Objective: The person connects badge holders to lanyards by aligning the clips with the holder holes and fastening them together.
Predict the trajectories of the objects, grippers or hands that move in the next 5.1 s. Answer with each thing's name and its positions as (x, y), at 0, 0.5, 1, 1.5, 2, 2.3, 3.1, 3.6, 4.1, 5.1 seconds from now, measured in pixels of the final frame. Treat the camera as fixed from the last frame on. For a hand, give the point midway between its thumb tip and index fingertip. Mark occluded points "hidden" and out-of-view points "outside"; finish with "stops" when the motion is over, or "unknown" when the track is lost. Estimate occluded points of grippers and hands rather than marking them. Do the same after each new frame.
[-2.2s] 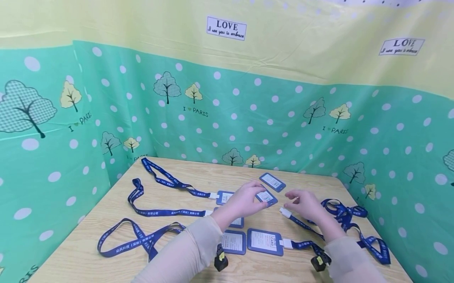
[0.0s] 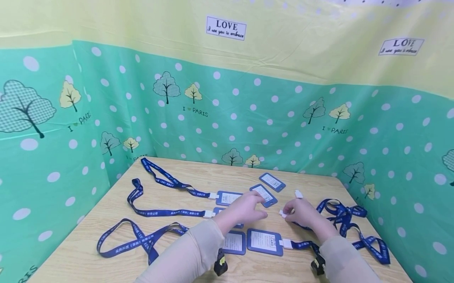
blue lanyard with white clip: (350, 226) (352, 227) (351, 227) (353, 229) (352, 227) (352, 225) (356, 224) stops
left hand: (265, 209) (267, 215) (269, 222) (267, 225) (266, 224) (265, 219) (265, 195) (264, 198) (261, 205) (258, 211)
right hand: (282, 219) (284, 223) (285, 226) stops

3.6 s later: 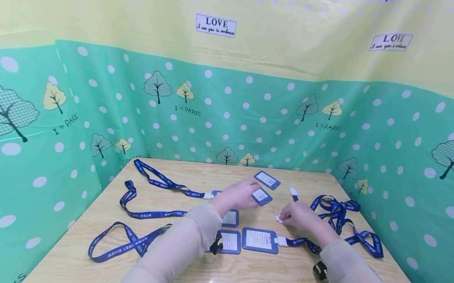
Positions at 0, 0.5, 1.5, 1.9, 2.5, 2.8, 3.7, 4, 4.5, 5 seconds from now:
blue badge holder: (260, 195) (259, 193) (259, 194) (259, 194) (259, 196) (258, 198) (260, 205) (259, 205) (259, 206) (260, 210)
left hand: (258, 197) (256, 204) (253, 210) (253, 211) (255, 214) (256, 217) (258, 210) (254, 208) (252, 210) (253, 214)

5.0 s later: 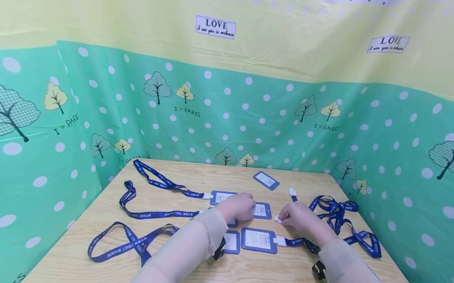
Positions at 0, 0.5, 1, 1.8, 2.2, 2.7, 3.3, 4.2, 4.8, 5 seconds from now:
blue badge holder: (259, 210) (259, 214) (259, 218) stops
left hand: (252, 214) (252, 219) (251, 224) stops

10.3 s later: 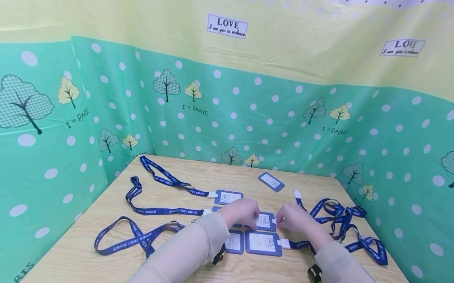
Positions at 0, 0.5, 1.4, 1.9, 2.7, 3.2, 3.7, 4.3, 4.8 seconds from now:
blue lanyard with white clip: (349, 226) (350, 228) (310, 229) stops
left hand: (256, 228) (256, 227) (267, 206) (270, 182) (264, 173) (262, 175) (259, 179) (256, 187) (254, 192)
right hand: (275, 228) (274, 228) (281, 196) (293, 169) (303, 160) (301, 167) (298, 178) (296, 193) (294, 199)

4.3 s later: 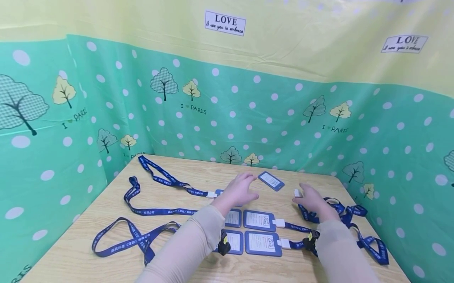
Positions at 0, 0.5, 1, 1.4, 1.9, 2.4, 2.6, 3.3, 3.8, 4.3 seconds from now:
left hand: (256, 187) (253, 191) (253, 193) (252, 194) (255, 198) (256, 200) (257, 199) (261, 199) (258, 198) (256, 197)
right hand: (296, 192) (294, 199) (293, 200) (292, 201) (290, 203) (287, 203) (288, 195) (290, 200) (288, 201) (283, 202)

